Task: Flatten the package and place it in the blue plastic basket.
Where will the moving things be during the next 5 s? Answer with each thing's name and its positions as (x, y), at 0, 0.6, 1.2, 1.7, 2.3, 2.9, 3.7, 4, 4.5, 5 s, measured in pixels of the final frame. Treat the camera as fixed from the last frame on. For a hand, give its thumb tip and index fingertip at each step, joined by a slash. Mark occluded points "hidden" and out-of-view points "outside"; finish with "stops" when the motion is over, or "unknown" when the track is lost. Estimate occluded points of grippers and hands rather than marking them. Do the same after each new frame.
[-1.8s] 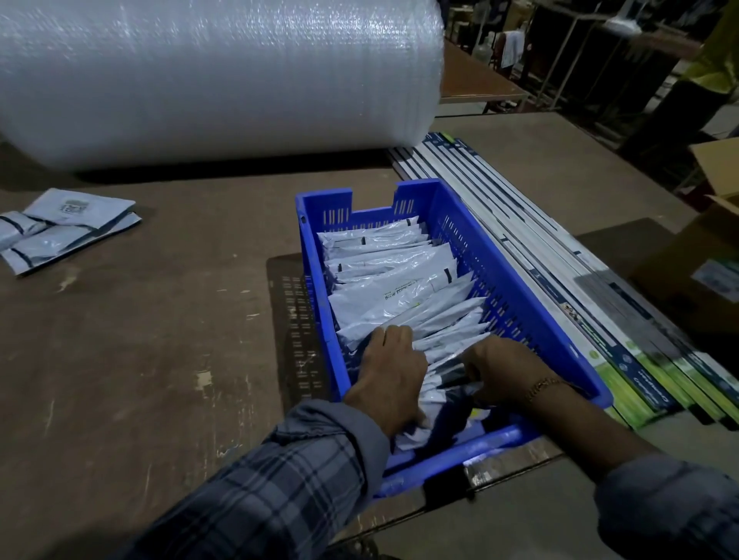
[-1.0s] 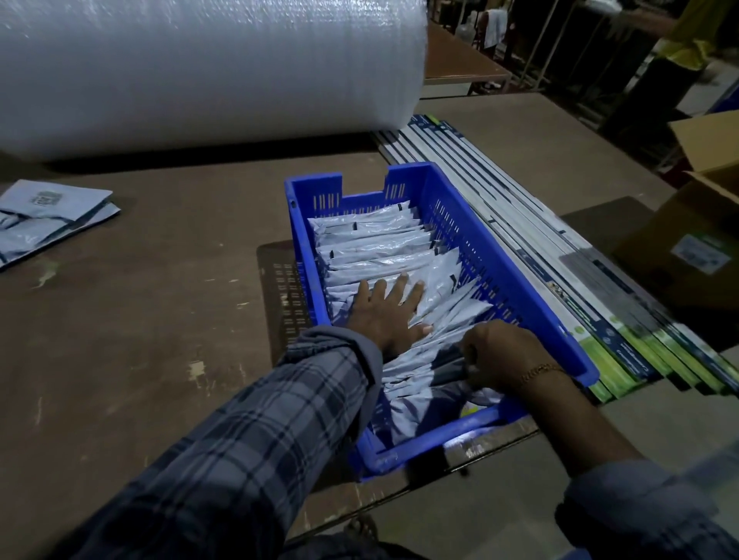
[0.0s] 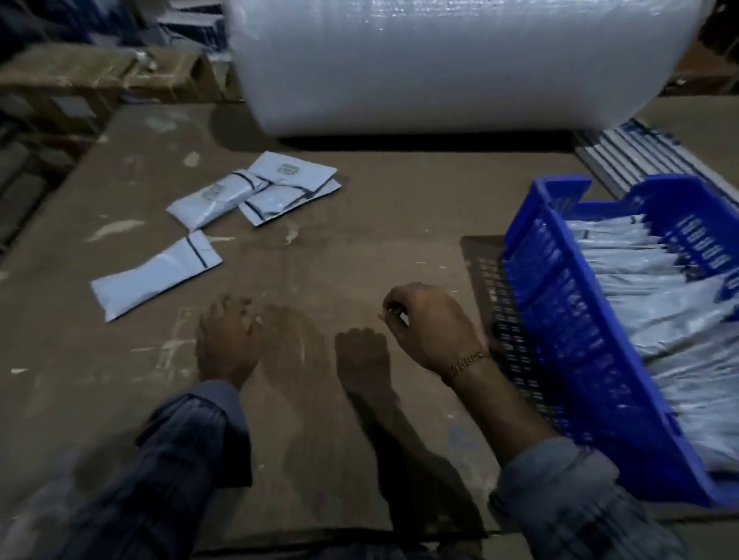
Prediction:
white package with yellow-marked barcode: (156, 276) (164, 269) (260, 358) (311, 376) (315, 374) (322, 374) (324, 372) (321, 374) (318, 371) (312, 391)
left hand: (255, 322)/(248, 308) (165, 293)/(155, 271) (267, 343)/(271, 339) (290, 352)/(290, 333) (298, 363)/(297, 330) (299, 358)/(298, 331) (309, 373)/(311, 341) (305, 358)/(301, 328) (303, 367)/(300, 333) (293, 385)/(306, 360)
right hand: (384, 310)/(386, 309) (289, 309)/(284, 308) (294, 335)/(307, 292) (347, 360)/(359, 334) (323, 358)/(322, 332) (326, 363)/(336, 337) (335, 361)/(338, 336) (332, 383)/(338, 355) (336, 380)/(337, 347) (341, 399)/(352, 360)

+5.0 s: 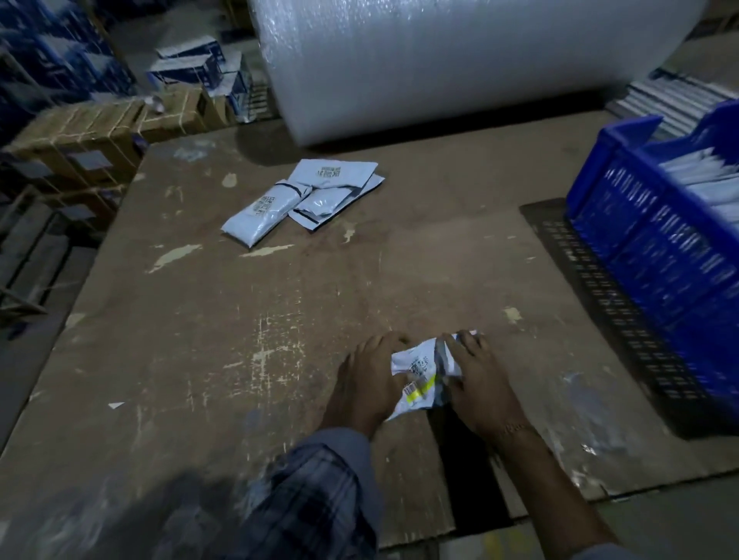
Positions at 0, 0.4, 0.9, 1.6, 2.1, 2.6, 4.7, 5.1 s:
white package with yellow-marked barcode: (418, 376) (475, 328) outside outside outside outside hidden hidden
left hand: (400, 372)/(407, 345) (474, 335)/(458, 319) outside outside outside outside (319, 294)/(256, 285) unknown
right hand: (450, 379)/(447, 340) (536, 346)/(555, 306) outside outside outside outside (370, 245)/(364, 239) (319, 210)/(321, 188)

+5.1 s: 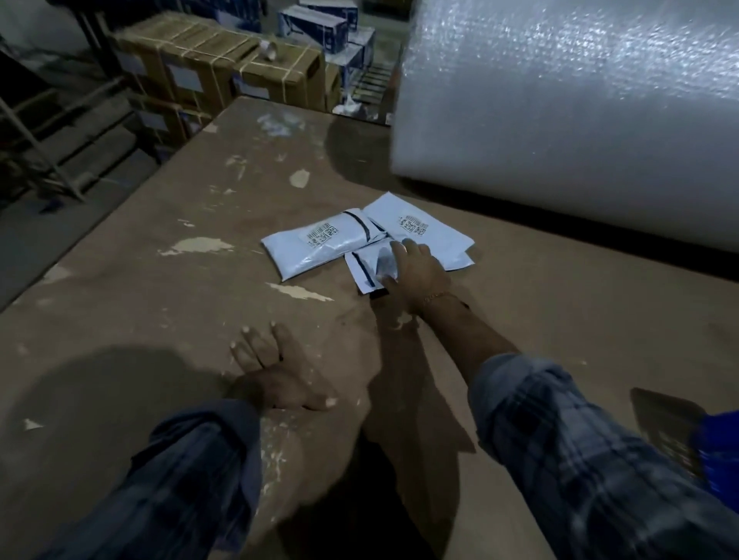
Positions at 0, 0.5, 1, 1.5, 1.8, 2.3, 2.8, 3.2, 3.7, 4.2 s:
white package with barcode label: (410, 268) (423, 321) (467, 532) (459, 552) (463, 547) (467, 558) outside outside (457, 557) outside
right hand: (384, 274)/(398, 246) (390, 335)/(396, 335) (513, 545)/(488, 525) (470, 537)/(479, 485) (471, 530)/(475, 479) (470, 543)/(469, 490) (477, 558)/(472, 498) outside/(468, 519) (470, 512)/(479, 466) (467, 546)/(470, 495)

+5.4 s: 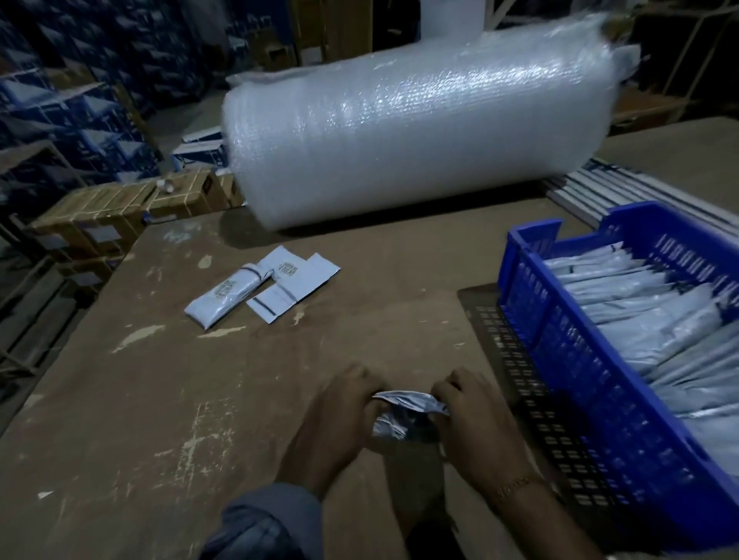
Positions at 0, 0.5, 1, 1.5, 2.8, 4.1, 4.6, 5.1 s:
white package with barcode label: (408, 413) outside outside outside outside hidden hidden hidden
white package with barcode label: (288, 268) (288, 268) (288, 268) (288, 268) (288, 268) (286, 272) (312, 278) (381, 394)
white package with black stripe and yellow mark: (289, 291) (289, 291) (289, 291) (289, 291) (289, 291) (289, 291) (301, 306) (358, 338)
left hand: (380, 404)/(387, 404) (683, 345)/(703, 326) outside (727, 456)/(708, 418) (602, 299)/(585, 291) unknown
right hand: (440, 427)/(437, 414) outside outside outside (683, 340)/(674, 339) (288, 304)/(300, 280) (329, 325)/(323, 319) (332, 441)/(333, 425)

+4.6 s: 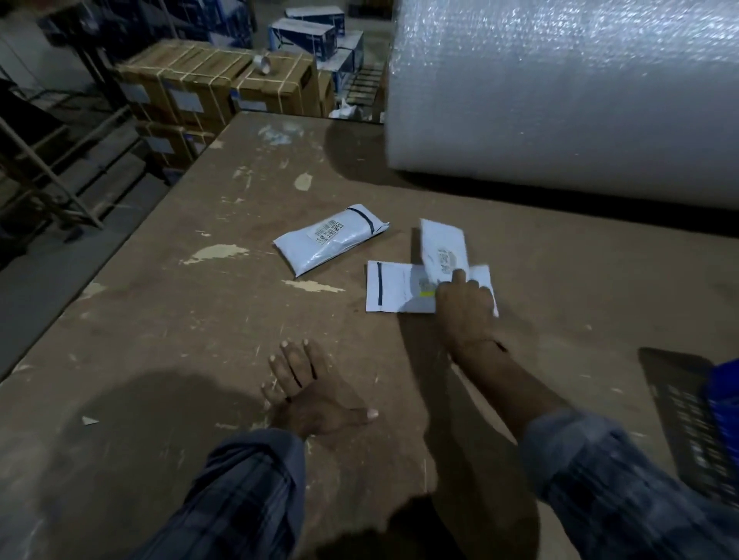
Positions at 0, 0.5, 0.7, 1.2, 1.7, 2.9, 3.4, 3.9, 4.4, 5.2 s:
white package with barcode label: (445, 256) (547, 502) outside outside outside outside outside outside hidden hidden
white package with black stripe and yellow mark: (423, 289) (494, 367) stops
right hand: (456, 331)/(454, 323) (456, 525)/(464, 504) (411, 513)/(421, 531) (502, 551)/(510, 491) (497, 543)/(495, 489) outside/(507, 509) outside/(513, 526) outside outside outside

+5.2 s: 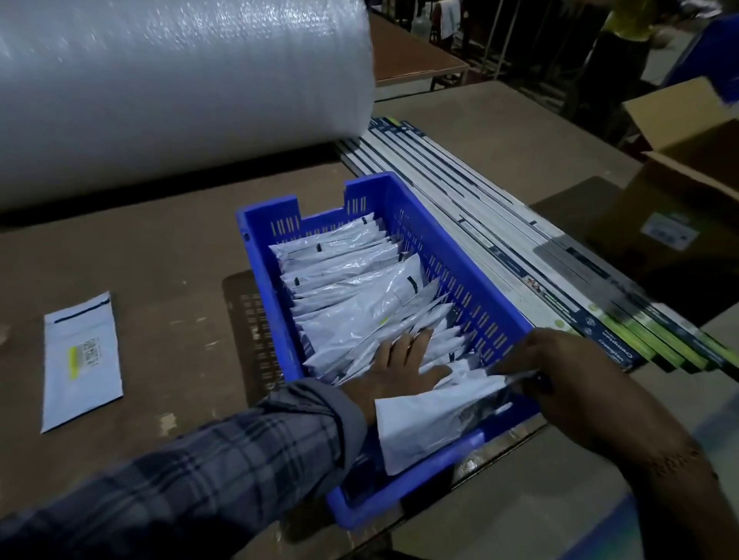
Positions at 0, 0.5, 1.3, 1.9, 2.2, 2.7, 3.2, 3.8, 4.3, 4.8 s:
white package with barcode label: (445, 418) (413, 437) (400, 451) (400, 451) hidden hidden hidden hidden hidden hidden
white package with black stripe and yellow mark: (82, 360) (82, 360) (82, 360) (79, 355) (110, 409) (93, 447) (99, 447) stops
left hand: (429, 386)/(418, 387) (411, 399)/(429, 341) (292, 326)/(291, 304) (81, 396)/(78, 371) (70, 430)/(92, 401) (69, 460)/(84, 418) (72, 457)/(81, 422) (74, 449)/(74, 410) (78, 469)/(76, 425) (71, 468)/(75, 426)
right hand: (519, 386)/(491, 386) (469, 409)/(455, 398) (363, 363)/(385, 349) (133, 413)/(144, 389) (137, 431)/(151, 421) (111, 485)/(146, 422) (99, 452)/(113, 411) (106, 461)/(120, 421) (106, 450)/(117, 412) (83, 465)/(94, 423)

